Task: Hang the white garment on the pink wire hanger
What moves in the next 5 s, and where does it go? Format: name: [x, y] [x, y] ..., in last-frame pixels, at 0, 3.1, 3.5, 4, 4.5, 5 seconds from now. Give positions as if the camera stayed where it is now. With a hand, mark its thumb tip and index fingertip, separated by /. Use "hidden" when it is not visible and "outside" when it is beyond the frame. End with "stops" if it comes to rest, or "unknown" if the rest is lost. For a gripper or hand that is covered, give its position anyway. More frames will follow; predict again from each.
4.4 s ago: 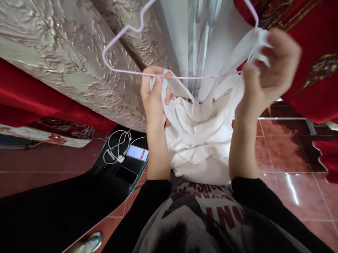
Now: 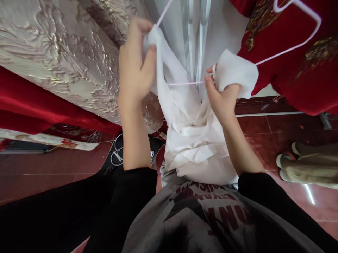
pink wire hanger: [224, 42] [209, 42] [204, 46] [205, 47] [207, 47] [205, 44]
left hand: [116, 29]/[96, 7] [172, 95]/[171, 90] [163, 95]/[166, 95] [176, 96]/[161, 88] [171, 96]/[170, 96] [87, 41]/[86, 21]
right hand: [208, 73]/[208, 72] [195, 88]/[188, 82] [196, 89]/[186, 83] [199, 89]/[188, 85] [196, 88]/[190, 85] [196, 87]/[190, 85]

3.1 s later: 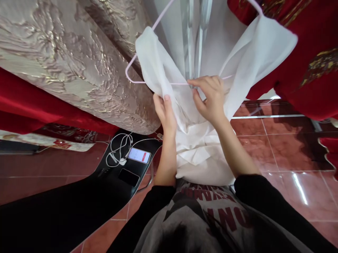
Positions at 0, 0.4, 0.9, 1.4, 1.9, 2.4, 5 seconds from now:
pink wire hanger: [209, 48] [204, 51] [205, 52] [207, 52] [206, 49] [197, 50] [219, 48]
left hand: [172, 97]/[171, 92] [163, 98]/[166, 97] [176, 98]/[161, 90] [171, 98]/[170, 98] [89, 42]/[90, 24] [151, 81]/[157, 80] [142, 89]/[141, 91]
right hand: [195, 91]/[188, 85] [195, 92]/[186, 86] [198, 92]/[188, 87] [196, 91]/[189, 88] [196, 90]/[190, 88] [194, 92]/[187, 87] [217, 72]/[212, 65]

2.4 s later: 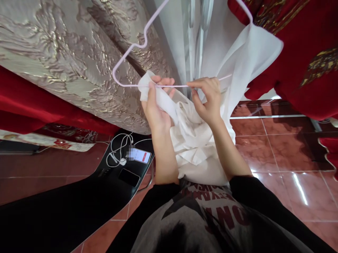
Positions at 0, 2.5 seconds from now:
pink wire hanger: [196, 51] [219, 49]
left hand: [151, 81]/[157, 80] [142, 89]/[141, 91]
right hand: [194, 92]/[187, 87] [216, 72]/[212, 65]

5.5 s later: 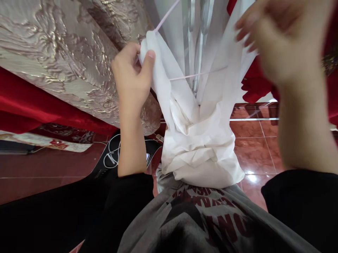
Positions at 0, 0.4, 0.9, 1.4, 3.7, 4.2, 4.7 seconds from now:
white garment: [200, 126] [198, 128] [198, 129] [200, 129] [199, 132] [205, 130] [201, 136]
pink wire hanger: [211, 39] [212, 50] [214, 52] [212, 52] [191, 55] [193, 54] [212, 53]
left hand: [157, 55]/[150, 65] [174, 77]/[151, 55] [161, 74]/[146, 60] [170, 73]/[154, 59] [159, 85]/[167, 91] [163, 83]/[170, 91] [167, 84]/[173, 91]

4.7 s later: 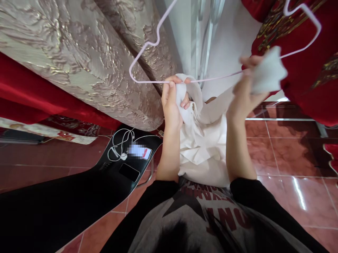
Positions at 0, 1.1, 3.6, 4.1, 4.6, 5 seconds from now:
white garment: [205, 134] [201, 130] [206, 126] [206, 131] [201, 130] [203, 132]
pink wire hanger: [223, 44] [227, 45] [226, 34] [232, 41] [231, 45] [218, 46]
left hand: [172, 78]/[179, 85] [165, 58]/[173, 1] [167, 67]/[157, 32] [195, 83]/[175, 65] [125, 65]/[107, 51] [168, 86]/[170, 79]
right hand: [254, 67]/[254, 57] [226, 73]/[223, 76] [194, 82]/[195, 72] [205, 84]/[203, 87] [207, 82]/[206, 86] [200, 87]/[195, 82]

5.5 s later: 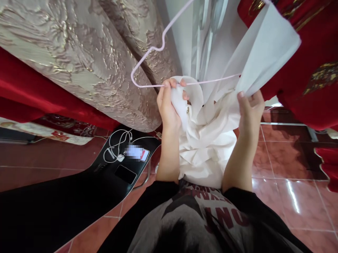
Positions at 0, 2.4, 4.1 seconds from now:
white garment: [207, 128] [208, 127] [200, 133]
pink wire hanger: [217, 49] [217, 46] [226, 44]
left hand: [164, 80]/[175, 89] [165, 79]/[172, 92] [159, 46]/[174, 34]
right hand: [242, 93]/[249, 82] outside [265, 74]/[273, 62]

